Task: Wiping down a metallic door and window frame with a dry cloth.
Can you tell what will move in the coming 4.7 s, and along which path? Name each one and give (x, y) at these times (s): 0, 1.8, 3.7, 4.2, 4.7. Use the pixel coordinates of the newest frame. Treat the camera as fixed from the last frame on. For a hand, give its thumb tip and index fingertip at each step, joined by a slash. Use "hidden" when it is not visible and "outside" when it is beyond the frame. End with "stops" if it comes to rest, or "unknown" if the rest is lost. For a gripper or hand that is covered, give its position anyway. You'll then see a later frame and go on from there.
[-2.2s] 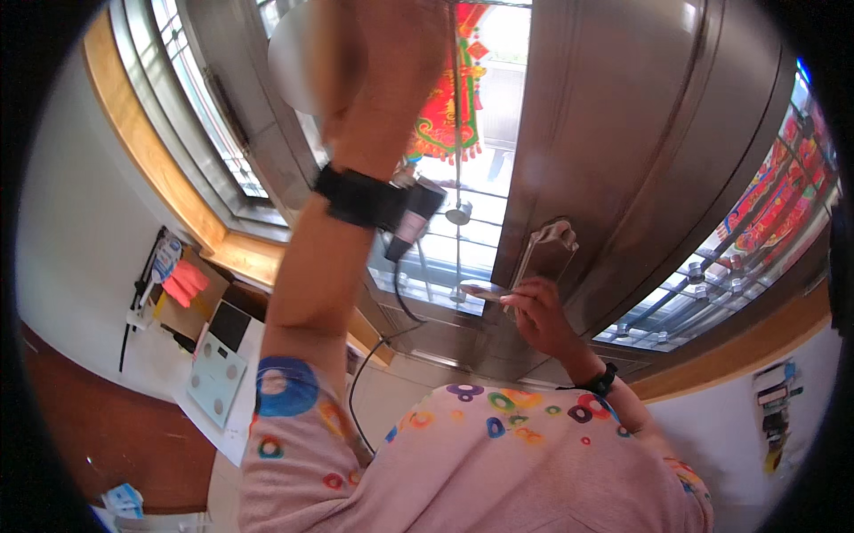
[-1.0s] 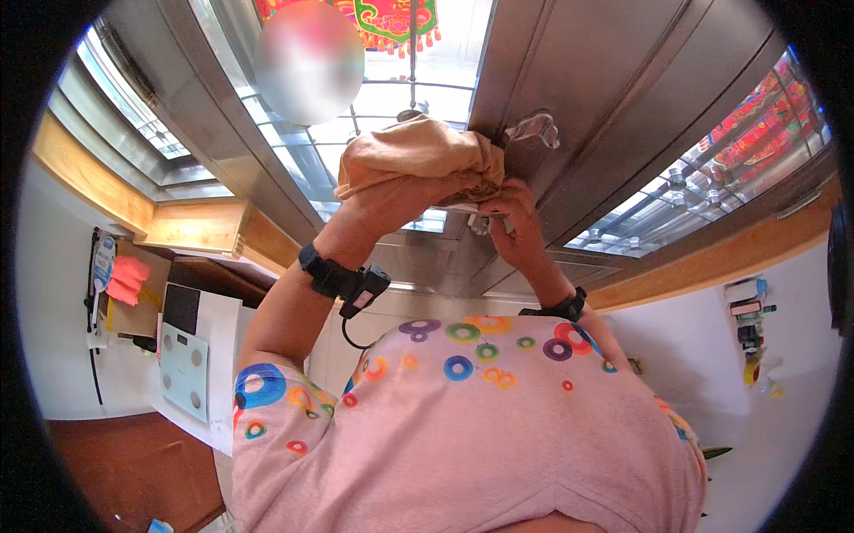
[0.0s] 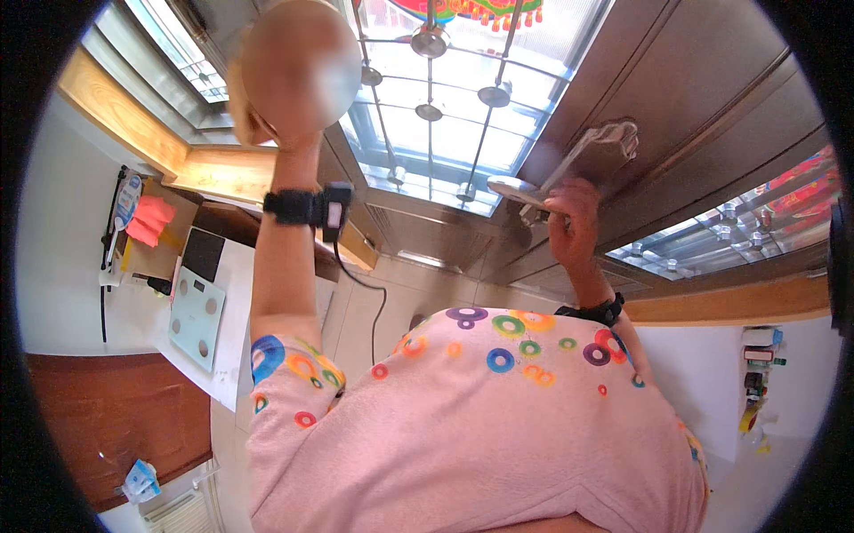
tan cleaning cloth: (251, 88) (513, 215) (607, 292) (602, 298) (618, 286)
left hand: (313, 64)/(287, 43) (491, 187)/(509, 185) (562, 124)/(598, 75) (534, 164)/(552, 113) (548, 163)/(553, 109)
right hand: (558, 206)/(549, 199) (545, 206)/(539, 196) (606, 291)/(627, 258) (598, 295)/(621, 263) (616, 282)/(643, 263)

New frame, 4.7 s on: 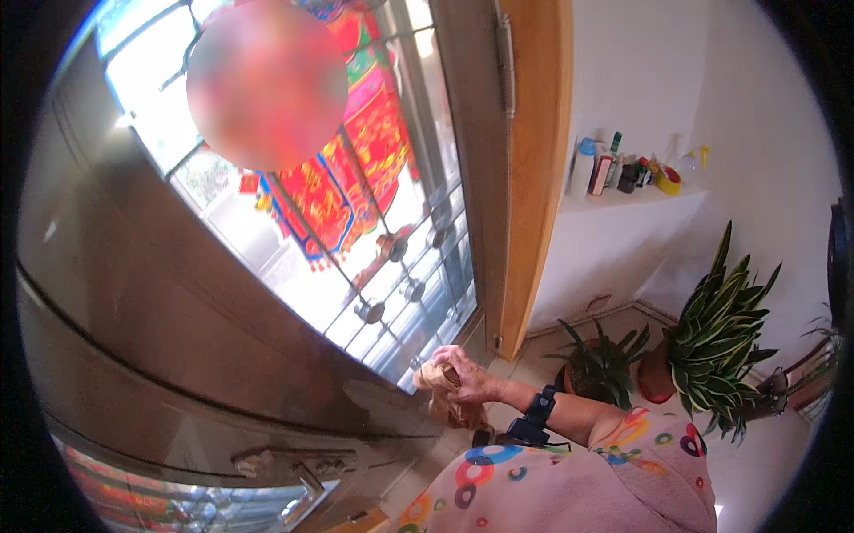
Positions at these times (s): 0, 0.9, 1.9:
tan cleaning cloth: (446, 393) (503, 98) (514, 80)
left hand: outside/(221, 522) (296, 431)/(280, 407) (308, 475)/(304, 451)
right hand: (443, 391)/(434, 358) (505, 90)/(495, 44) (507, 8)/outside

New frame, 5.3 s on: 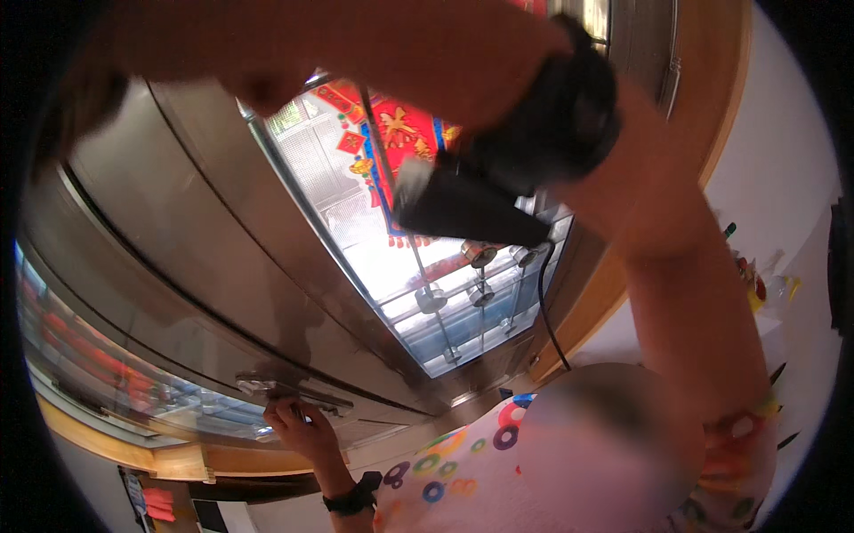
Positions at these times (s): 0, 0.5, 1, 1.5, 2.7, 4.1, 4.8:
tan cleaning cloth: (77, 113) (361, 327) (464, 344) hidden outside (184, 453) (155, 439)
left hand: (295, 404)/(292, 397) (308, 414)/(307, 404) (314, 423)/(309, 415) (333, 416)/(329, 403) outside (202, 465)/(187, 453) (157, 447)/(152, 439)
right hand: (171, 62)/(126, 52) (334, 369)/(304, 363) (480, 356)/(469, 343) (485, 377)/(473, 370) (273, 422)/(266, 413) (315, 405)/(322, 401) (318, 401)/(332, 401)

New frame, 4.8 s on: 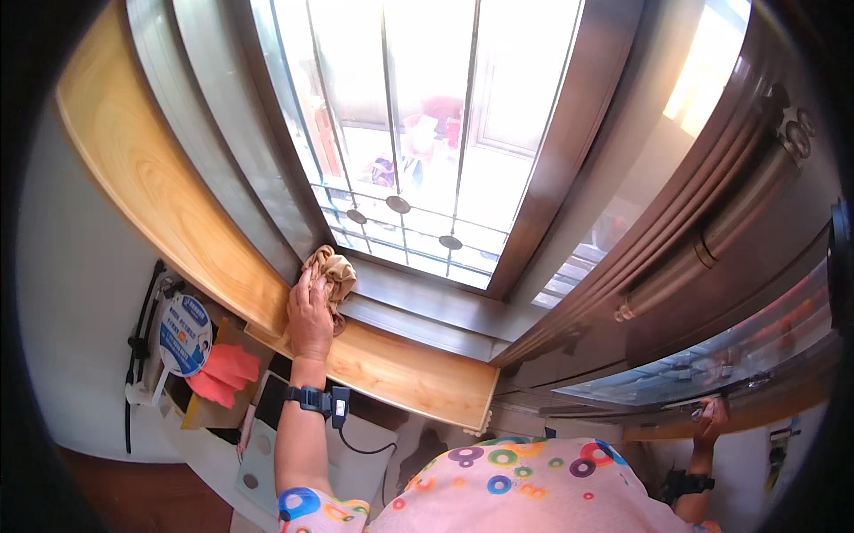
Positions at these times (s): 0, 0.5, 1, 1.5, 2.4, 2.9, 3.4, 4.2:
tan cleaning cloth: (328, 277) (444, 327) (381, 307) (343, 298) (355, 301) (277, 228) hidden hidden
left hand: (322, 290)/(322, 274) (437, 372)/(451, 346) (384, 330)/(387, 309) (343, 328)/(339, 297) (353, 323)/(354, 295) (274, 280)/(253, 223) unknown
right hand: (714, 399)/(706, 401) (713, 403)/(706, 405) (710, 406)/(704, 406) (707, 402)/(700, 403) (703, 399)/(697, 398) (694, 396)/(689, 395) (699, 393)/(693, 396) (708, 401)/(702, 403)

